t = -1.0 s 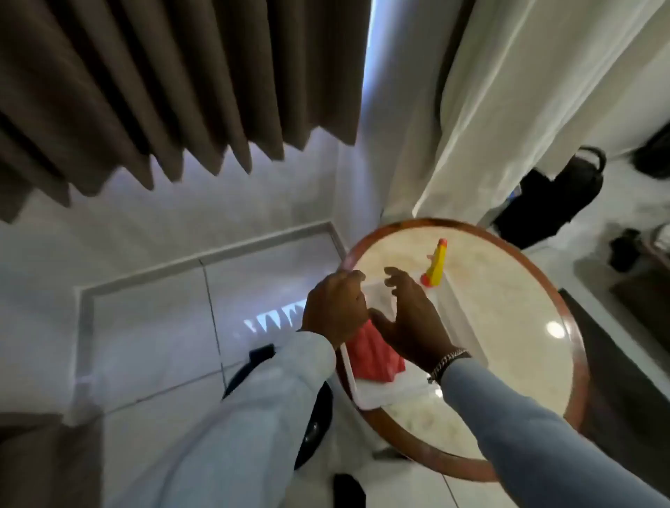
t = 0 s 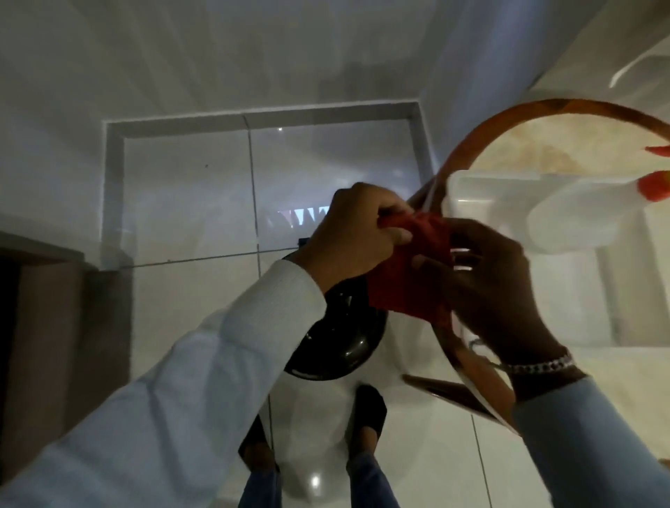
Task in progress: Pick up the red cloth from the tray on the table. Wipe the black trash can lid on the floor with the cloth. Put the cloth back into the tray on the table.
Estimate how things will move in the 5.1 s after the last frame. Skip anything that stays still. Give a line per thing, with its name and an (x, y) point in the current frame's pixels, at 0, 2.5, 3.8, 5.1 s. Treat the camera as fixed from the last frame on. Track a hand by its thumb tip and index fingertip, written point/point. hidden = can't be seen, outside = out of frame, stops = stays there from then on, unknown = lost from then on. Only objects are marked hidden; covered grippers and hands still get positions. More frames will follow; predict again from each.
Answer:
red cloth: (411, 267) (317, 306) (320, 307) (519, 260)
left hand: (408, 231)/(409, 214) (301, 340)/(290, 284) (308, 360)/(299, 285) (515, 269)/(502, 243)
right hand: (415, 258)/(427, 222) (292, 326)/(299, 299) (294, 325)/(299, 297) (520, 254)/(578, 218)

